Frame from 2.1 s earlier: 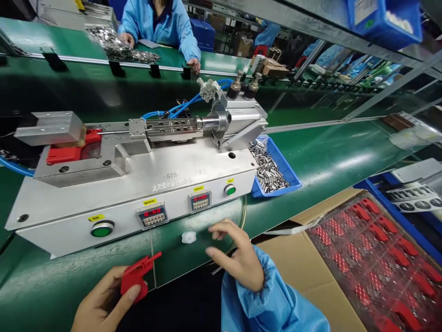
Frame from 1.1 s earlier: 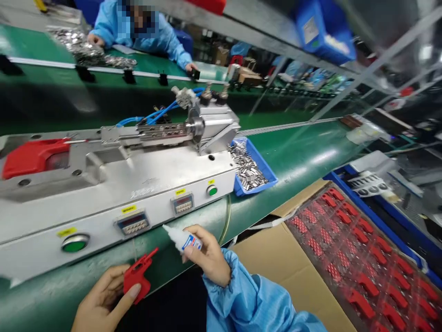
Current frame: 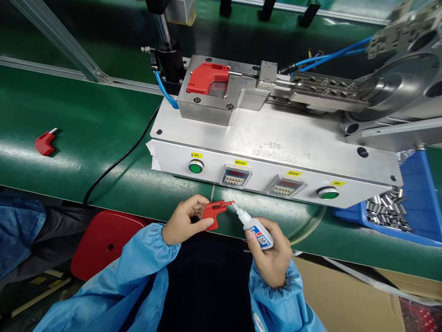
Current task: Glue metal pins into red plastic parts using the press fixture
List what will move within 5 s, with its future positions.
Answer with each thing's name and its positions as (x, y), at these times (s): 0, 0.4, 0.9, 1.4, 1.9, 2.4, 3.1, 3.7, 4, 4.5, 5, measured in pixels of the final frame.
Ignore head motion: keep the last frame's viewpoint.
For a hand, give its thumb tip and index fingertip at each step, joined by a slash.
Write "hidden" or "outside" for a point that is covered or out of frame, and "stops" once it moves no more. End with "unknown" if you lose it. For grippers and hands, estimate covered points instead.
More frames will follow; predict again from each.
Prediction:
white glue bottle: (257, 231) (253, 232) (252, 230) (252, 226) (253, 221) (258, 221) stops
red pistol-shaped plastic part: (214, 212) (213, 212) (213, 211) (210, 210) (205, 213) (204, 213) (204, 212) (210, 204) stops
small metal pin: hidden hidden hidden hidden hidden hidden (422, 186) (328, 34) (248, 69) (265, 58) (252, 55)
left hand: (215, 219)/(210, 211) (215, 218)/(210, 210) (214, 218)/(210, 210) (209, 216)/(207, 208) (207, 214)/(206, 201) (206, 213)/(207, 198) (207, 211)/(208, 197) (211, 206)/(217, 192) (206, 204)/(212, 189) (204, 206)/(214, 191) (205, 207)/(215, 193)
right hand: (247, 226)/(248, 222) (244, 227)/(246, 221) (244, 227)/(246, 220) (245, 223)/(248, 216) (247, 226)/(252, 212) (391, 192)/(385, 192) (408, 173)/(407, 187) (344, 27)/(321, 44) (251, 62)/(246, 72) (264, 60)/(251, 65) (269, 56)/(254, 64)

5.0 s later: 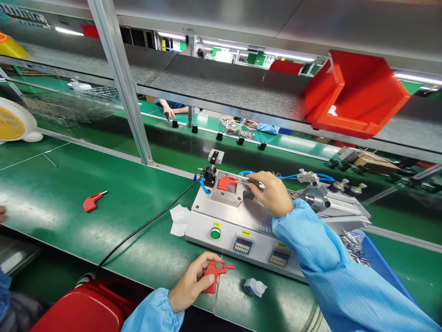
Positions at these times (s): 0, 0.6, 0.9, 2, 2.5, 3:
red pistol-shaped plastic part: (227, 183) (226, 178) (255, 200) (270, 223) stops
red pistol-shaped plastic part: (214, 273) (210, 272) (209, 273) (234, 183) (230, 185) (230, 185)
left hand: (215, 275)/(219, 262) (218, 278)/(216, 262) (214, 277)/(215, 265) (232, 183)/(230, 183) (215, 226)/(220, 223) (213, 232)/(216, 232)
right hand: (252, 182)/(245, 182) (236, 173)/(232, 174) (264, 195)/(260, 196) (289, 237)/(280, 225) (322, 270)/(319, 258) unknown

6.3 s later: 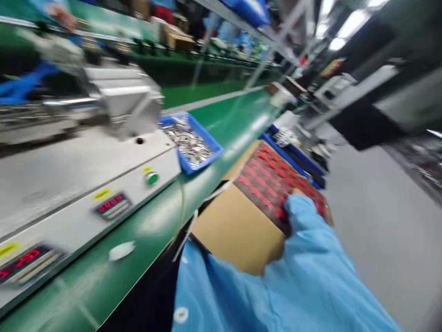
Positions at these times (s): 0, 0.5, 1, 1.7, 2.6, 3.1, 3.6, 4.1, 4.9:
white glue bottle: (122, 251) (122, 251) (122, 251) (122, 251) (123, 247) (126, 246) (125, 246) (126, 246) (125, 241)
red pistol-shaped plastic part: hidden hidden (288, 182) (22, 314) (49, 294) stops

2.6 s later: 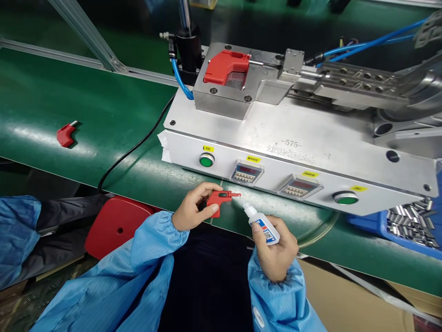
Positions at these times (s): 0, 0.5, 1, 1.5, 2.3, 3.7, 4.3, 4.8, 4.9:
white glue bottle: (263, 227) (263, 227) (264, 227) (263, 227) (265, 223) (272, 218) stops
red pistol-shaped plastic part: (218, 200) (218, 200) (218, 200) (218, 200) (219, 200) (227, 200) (227, 198) stops
small metal pin: hidden hidden hidden hidden hidden hidden (277, 51) (285, 46) (275, 54)
left hand: (220, 204)/(221, 190) (220, 205)/(221, 191) (220, 205)/(221, 191) (220, 204)/(222, 191) (219, 204)/(220, 191) (227, 205)/(231, 192) stops
right hand: (253, 218)/(254, 223) (253, 218)/(254, 222) (254, 218)/(255, 223) (254, 218)/(253, 222) (256, 220)/(256, 214) unknown

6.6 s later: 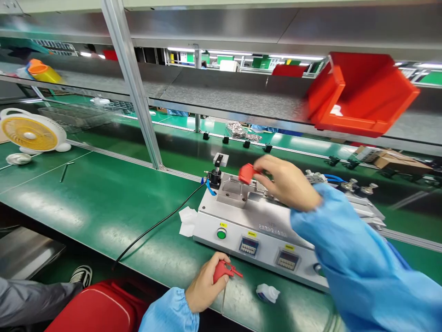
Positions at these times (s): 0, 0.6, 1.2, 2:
red pistol-shaped plastic part: (248, 172) (277, 226) stops
red pistol-shaped plastic part: (223, 271) (239, 198) (235, 188) (231, 193)
left hand: (224, 277)/(227, 263) (237, 202)/(239, 196) (234, 191)/(237, 186) (218, 236)/(221, 236)
right hand: (254, 175)/(252, 177) (304, 242)/(295, 235) unknown

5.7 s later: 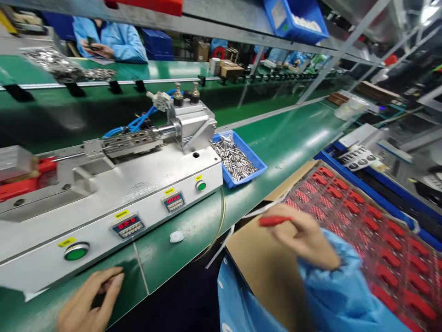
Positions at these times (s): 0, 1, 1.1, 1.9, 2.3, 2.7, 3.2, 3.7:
white glue bottle: (177, 237) (172, 244) (172, 245) (174, 244) (174, 244) (173, 244) (176, 241) (175, 240)
red pistol-shaped plastic part: (275, 220) (129, 259) stops
left hand: (121, 276)/(120, 273) (122, 260)/(131, 258) (121, 260)/(131, 258) (122, 260)/(131, 258) (122, 260)/(131, 258) stops
right hand: (271, 223)/(263, 222) (163, 250)/(165, 247) (163, 250)/(166, 250) (163, 248)/(167, 249) (164, 247)/(167, 248) (163, 247)/(165, 248) (163, 242)/(164, 241) (163, 241)/(164, 240)

